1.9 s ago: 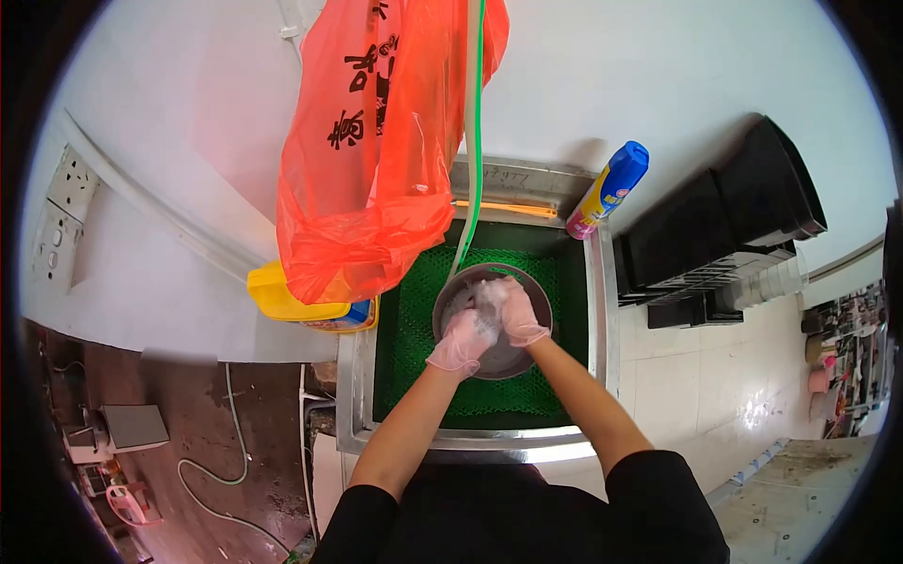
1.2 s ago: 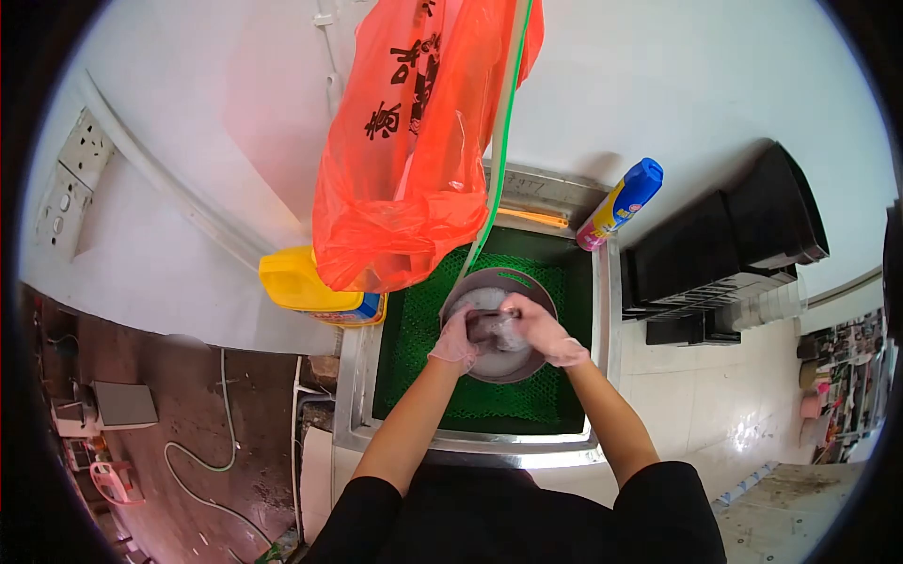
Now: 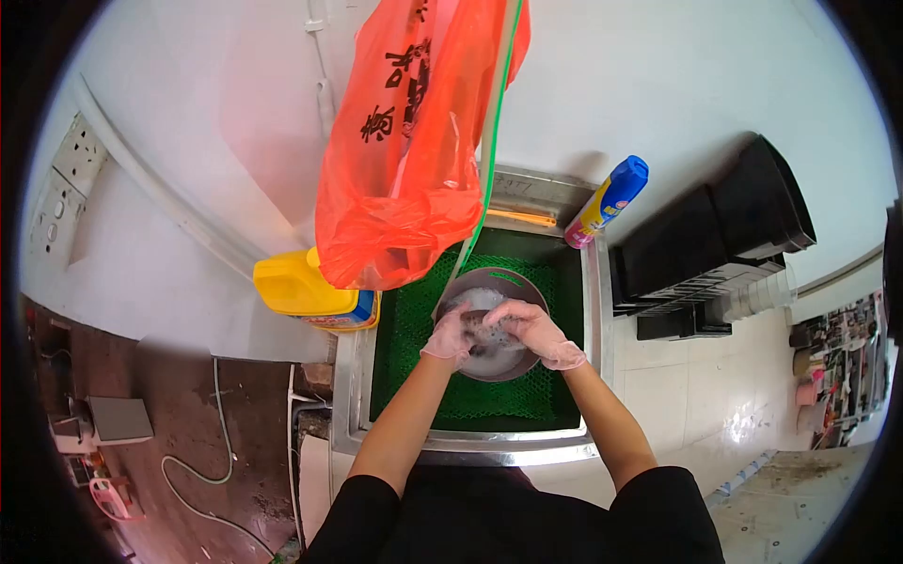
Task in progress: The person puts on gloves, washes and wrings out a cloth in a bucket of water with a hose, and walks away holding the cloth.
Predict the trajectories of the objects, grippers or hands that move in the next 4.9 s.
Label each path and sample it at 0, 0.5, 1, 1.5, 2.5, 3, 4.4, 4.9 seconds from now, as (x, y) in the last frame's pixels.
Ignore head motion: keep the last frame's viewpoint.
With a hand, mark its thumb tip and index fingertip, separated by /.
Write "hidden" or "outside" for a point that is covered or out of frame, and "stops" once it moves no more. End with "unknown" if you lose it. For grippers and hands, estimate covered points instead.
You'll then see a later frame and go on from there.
purple-grey cloth: (483, 331) (492, 316) (502, 312) (500, 314) (485, 315) (492, 312) (486, 311) (466, 326)
left hand: (474, 309)/(480, 304) (484, 297)/(497, 293) (497, 320)/(508, 301) (478, 314)/(483, 310) (481, 325)/(485, 308) (474, 303)/(488, 310) (476, 296)/(493, 292) (471, 336)/(472, 321)
right hand: (501, 331)/(488, 321) (500, 307)/(501, 298) (514, 304)/(506, 292) (522, 295)/(511, 283) (496, 318)/(493, 312) (500, 285)/(493, 285) (475, 317)/(474, 301) (488, 341)/(485, 335)

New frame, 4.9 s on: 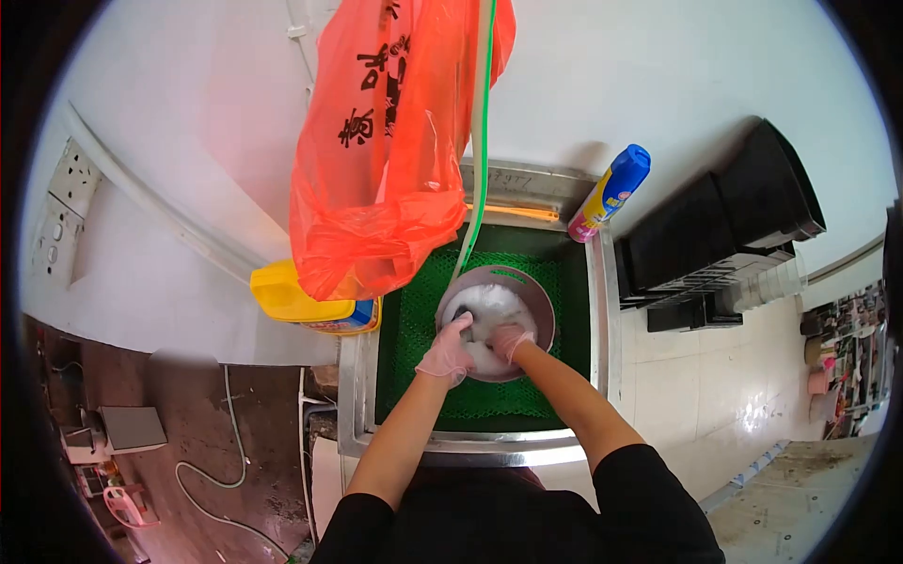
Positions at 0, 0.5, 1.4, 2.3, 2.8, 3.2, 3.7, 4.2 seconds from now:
purple-grey cloth: (470, 326) (506, 317) (504, 333) (512, 390) (531, 382) (517, 339) (497, 298) (453, 274)
left hand: (474, 336)/(475, 320) (502, 326)/(509, 307) (521, 346)/(510, 330) (504, 408)/(496, 381) (525, 385)/(525, 371) (525, 344)/(515, 326) (498, 313)/(489, 289) (460, 290)/(441, 268)
right hand: (493, 340)/(491, 334) (522, 293)/(508, 293) (497, 315)/(500, 308) (533, 366)/(522, 369) (540, 355)/(537, 340) (554, 319)/(550, 310) (535, 358)/(523, 369) (531, 345)/(524, 354)

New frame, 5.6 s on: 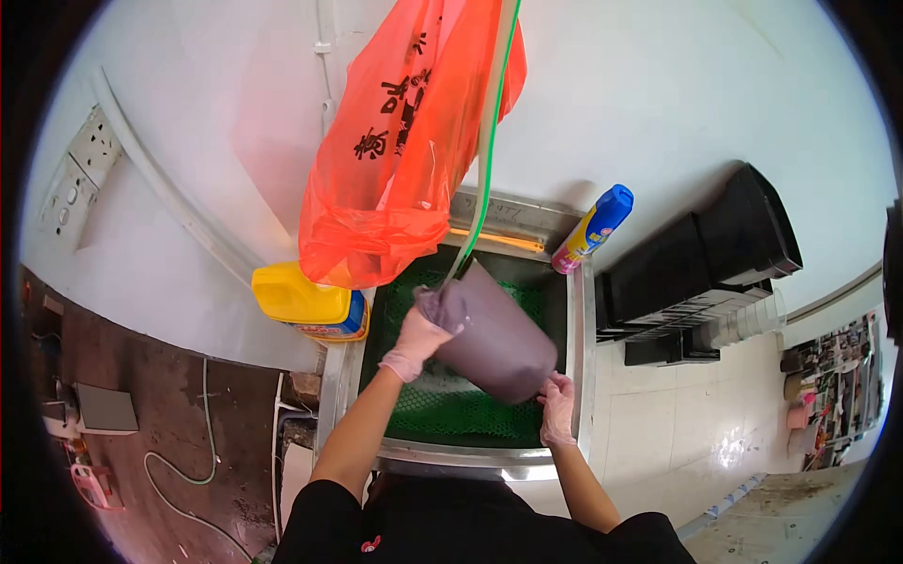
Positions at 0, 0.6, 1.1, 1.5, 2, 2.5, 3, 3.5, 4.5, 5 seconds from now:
purple-grey cloth: (437, 306) (486, 396) (471, 417) (464, 416) (455, 414) (448, 417) (466, 415) (478, 417) (466, 416) (462, 409)
mauve plastic bucket: (492, 334) (469, 333) (471, 347) (462, 345) (451, 342) (446, 344) (460, 344) (469, 346) (467, 346) (489, 344)
green hose: (488, 141) (488, 141) (488, 141) (488, 141) (482, 198) (541, 196) (580, 195) (622, 196) (596, 207) (545, 210)
left hand: (458, 328)/(452, 304) (466, 388)/(477, 383) (453, 408)/(465, 403) unknown
right hand: (549, 380)/(556, 373) (604, 108)/(607, 81) unknown

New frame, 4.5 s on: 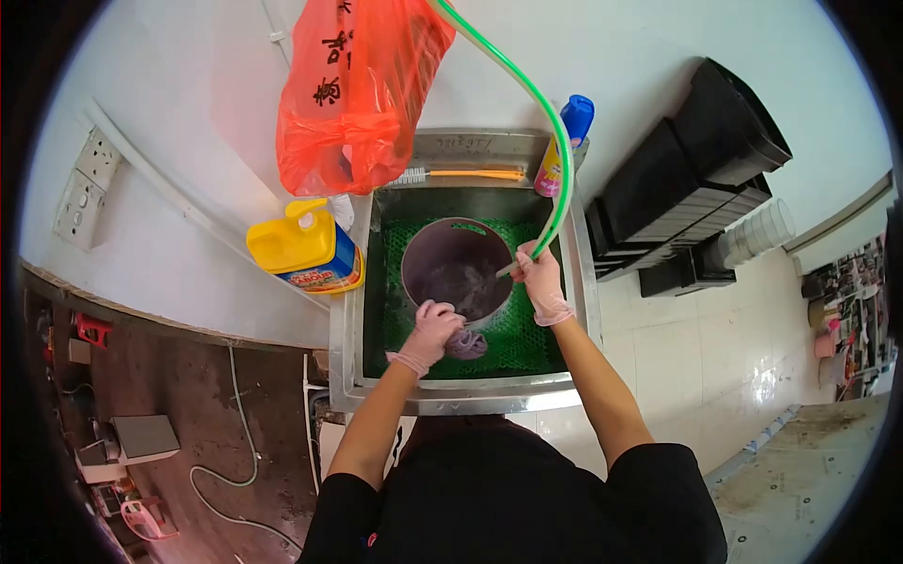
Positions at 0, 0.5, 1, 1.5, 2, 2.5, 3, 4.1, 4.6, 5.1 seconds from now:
purple-grey cloth: (467, 343) (461, 334) (450, 344) (452, 347) (458, 347) (490, 312) (394, 268) (386, 283) (377, 292) (370, 294)
mauve plastic bucket: (457, 271) (477, 265) (465, 267) (463, 269) (464, 267) (477, 251) (475, 288) (460, 271) (451, 266) (451, 261)
green hose: (546, 110) (502, 125) (446, 126) (510, 121) (488, 125) (562, 80) (532, 91) (549, 81) (550, 73) (531, 79)
left hand: (449, 336)/(463, 327) (448, 323)/(458, 321) (438, 336)/(443, 331) (434, 343)/(442, 333) (441, 335)/(451, 328) (470, 304)/(482, 296) (417, 285)/(402, 257) (412, 291)/(382, 269) (402, 295)/(375, 283) (390, 297)/(377, 285)
right hand: (519, 252)/(520, 250) (517, 260)/(519, 256) (500, 264)/(500, 252) (492, 247)/(491, 246) (502, 258)/(503, 256) (571, 219)/(571, 215) (580, 233)/(579, 231) (585, 224)/(584, 222) (576, 222)/(574, 224) (581, 235)/(580, 234)

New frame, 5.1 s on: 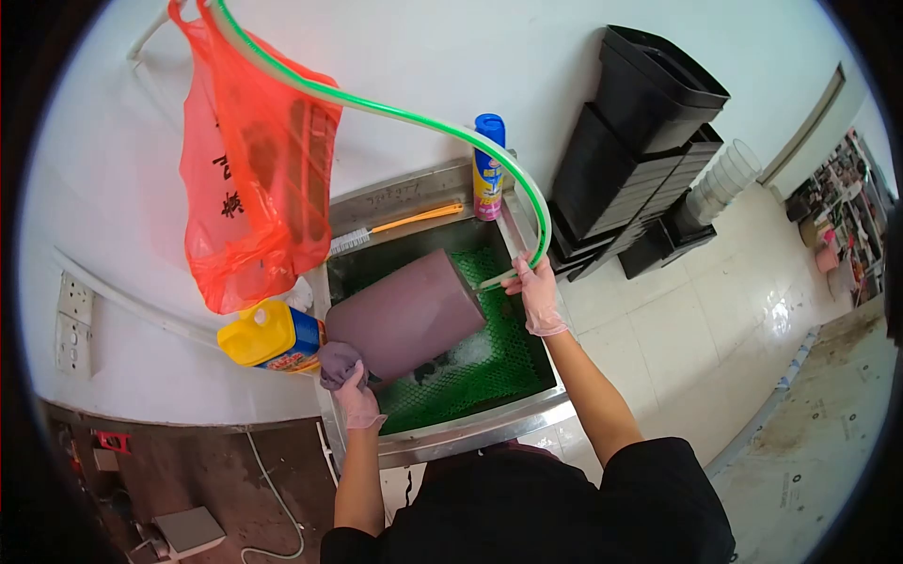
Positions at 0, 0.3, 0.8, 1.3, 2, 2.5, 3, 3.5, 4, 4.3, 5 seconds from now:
purple-grey cloth: (340, 364) (341, 358) (442, 369) (458, 400) (447, 388) (366, 348) (375, 361) (361, 350) (443, 373) (451, 386) (399, 351)
mauve plastic bucket: (406, 314) (408, 317) (412, 296) (447, 327) (434, 316) (436, 329) (443, 320) (422, 311) (405, 314) (410, 320) (416, 318)
green hose: (420, 121) (420, 110) (469, 87) (419, 157) (443, 109) (445, 111) (449, 103) (451, 111) (433, 120) (382, 164) (332, 170)
left hand: (358, 362)/(345, 353) (362, 360)/(340, 349) (423, 364)/(426, 357) (447, 394)/(447, 394) (431, 384)/(439, 378) (389, 354)/(371, 340) (393, 361)/(386, 353) (381, 350)/(367, 341) (427, 375)/(430, 364) (434, 382)/(441, 371) (419, 365)/(398, 340)
right hand: (520, 257)/(520, 255) (520, 247)/(520, 247) (510, 235)/(512, 234) (469, 299)/(470, 294) (473, 257)/(474, 256) (519, 235)/(518, 236) (519, 228)/(519, 229) (500, 233)/(500, 237) (461, 256)/(464, 252) (437, 301)/(442, 289) (420, 344)/(410, 332)

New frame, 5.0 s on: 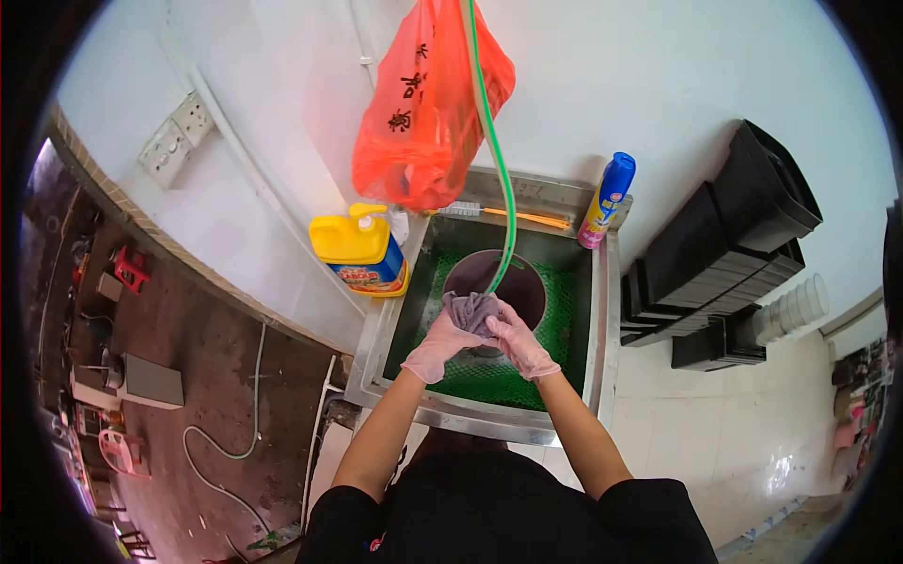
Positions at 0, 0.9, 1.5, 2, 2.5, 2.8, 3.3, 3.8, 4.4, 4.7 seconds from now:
purple-grey cloth: (471, 312) (427, 311) (395, 303) (398, 315) (386, 294) (405, 307) (429, 311) (398, 329) (402, 313) (418, 303)
left hand: (481, 332)/(473, 304) (391, 303)/(396, 303) (387, 301)/(385, 300) (393, 309)/(392, 307) (380, 287)/(371, 291) (393, 289)/(392, 284) (401, 290)/(396, 282) (390, 285)/(384, 276) (369, 285)/(375, 273) (363, 281)/(364, 266)
right hand: (496, 312)/(489, 301) (450, 290)/(436, 282) (495, 62)/(492, 63) outside (411, 24)/(409, 2) (436, 300)/(433, 291) (477, 297)/(451, 286) (424, 316)/(408, 313) (428, 329)/(447, 291) (454, 330)/(463, 297)

